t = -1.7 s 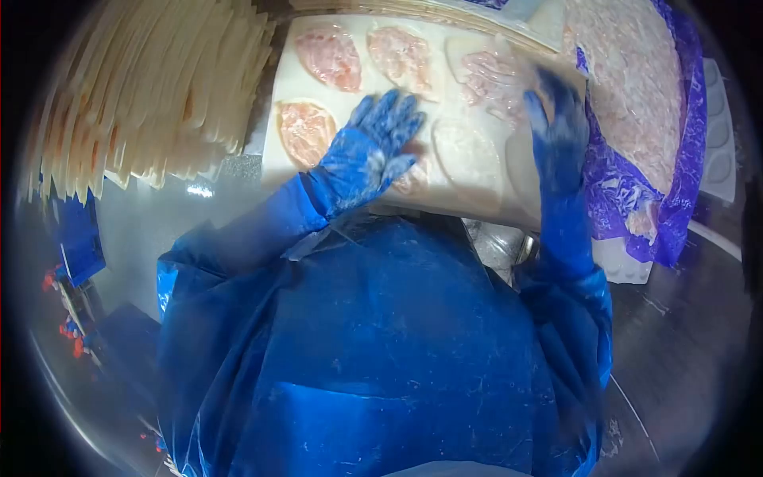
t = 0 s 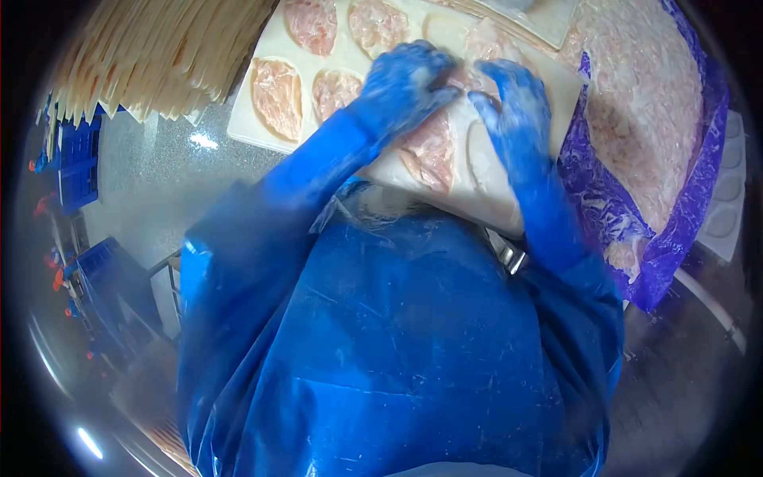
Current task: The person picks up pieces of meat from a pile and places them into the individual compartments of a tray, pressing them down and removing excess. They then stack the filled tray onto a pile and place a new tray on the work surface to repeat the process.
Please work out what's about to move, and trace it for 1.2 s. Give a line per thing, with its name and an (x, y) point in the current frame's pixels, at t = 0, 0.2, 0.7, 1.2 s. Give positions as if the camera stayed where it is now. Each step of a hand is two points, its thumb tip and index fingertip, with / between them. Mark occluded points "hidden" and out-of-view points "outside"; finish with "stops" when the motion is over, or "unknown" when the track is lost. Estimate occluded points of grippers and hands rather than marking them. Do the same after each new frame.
raw chicken piece: (472, 81) (478, 93) (561, 156) (495, 145)
left hand: (451, 89)/(449, 70) (457, 89)/(457, 75) (477, 103)/(491, 88) (468, 202)/(494, 165)
right hand: (482, 101)/(481, 73) (490, 101)/(496, 87) (574, 153)/(571, 130) (489, 215)/(505, 174)

